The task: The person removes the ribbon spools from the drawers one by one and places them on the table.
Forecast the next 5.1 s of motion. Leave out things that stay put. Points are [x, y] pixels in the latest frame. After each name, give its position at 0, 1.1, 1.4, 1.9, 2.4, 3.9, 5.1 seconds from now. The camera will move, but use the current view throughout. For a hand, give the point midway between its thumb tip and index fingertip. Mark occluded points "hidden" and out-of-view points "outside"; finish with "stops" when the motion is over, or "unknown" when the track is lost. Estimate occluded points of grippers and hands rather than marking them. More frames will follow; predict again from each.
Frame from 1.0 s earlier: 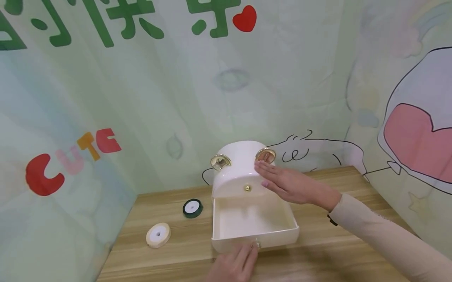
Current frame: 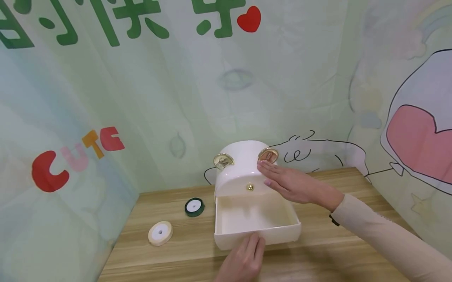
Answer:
white rectangular drawer with gold knob: [257, 222] [250, 203] stops
left hand: [252, 240] [243, 207] [241, 200] [244, 202] [246, 214] stops

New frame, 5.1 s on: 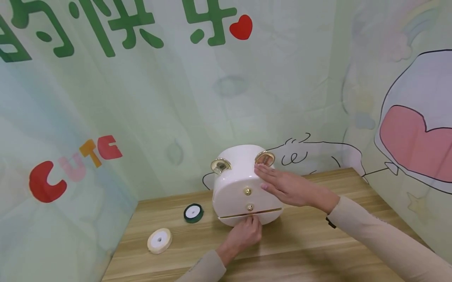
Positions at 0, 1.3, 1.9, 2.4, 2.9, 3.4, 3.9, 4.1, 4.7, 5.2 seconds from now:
white curved-base drawer with gold knob: [250, 219] [256, 238] stops
left hand: [247, 218] [257, 266] [257, 268] [256, 266] [249, 242] [249, 233] [250, 238] [252, 240] [251, 246] [252, 245]

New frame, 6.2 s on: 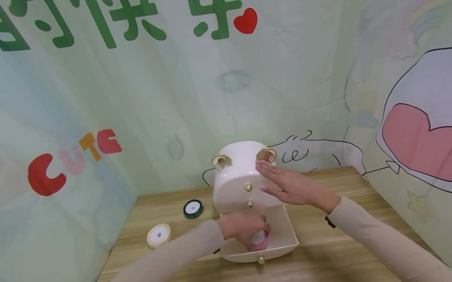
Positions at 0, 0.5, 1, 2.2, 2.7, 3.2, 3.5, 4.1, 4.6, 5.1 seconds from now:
pink ribbon spool: [258, 237] [258, 235] [248, 232] [199, 213] [196, 221] [194, 232] [190, 233] stops
left hand: [251, 241] [250, 238] [242, 233] [194, 215] [192, 222] [190, 232] [187, 233] [193, 224] [204, 226] [232, 241]

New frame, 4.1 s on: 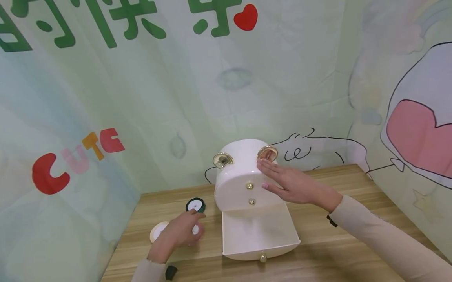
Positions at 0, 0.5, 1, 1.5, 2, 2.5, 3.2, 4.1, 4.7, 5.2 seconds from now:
white curved-base drawer with gold knob: [259, 234] [259, 234] [259, 234] [259, 234] [259, 234] [259, 234] [259, 233] [257, 225] [254, 220] [253, 217]
left hand: [194, 222] [205, 224] [233, 240] [261, 271] [264, 270] [258, 260] [253, 256] [251, 239] [245, 228] [245, 224]

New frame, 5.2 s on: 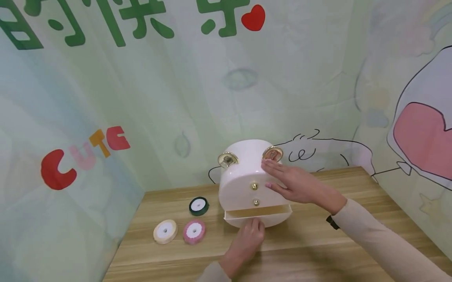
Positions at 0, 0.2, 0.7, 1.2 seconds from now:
left hand: [248, 224] [248, 218] [247, 213] [247, 213]

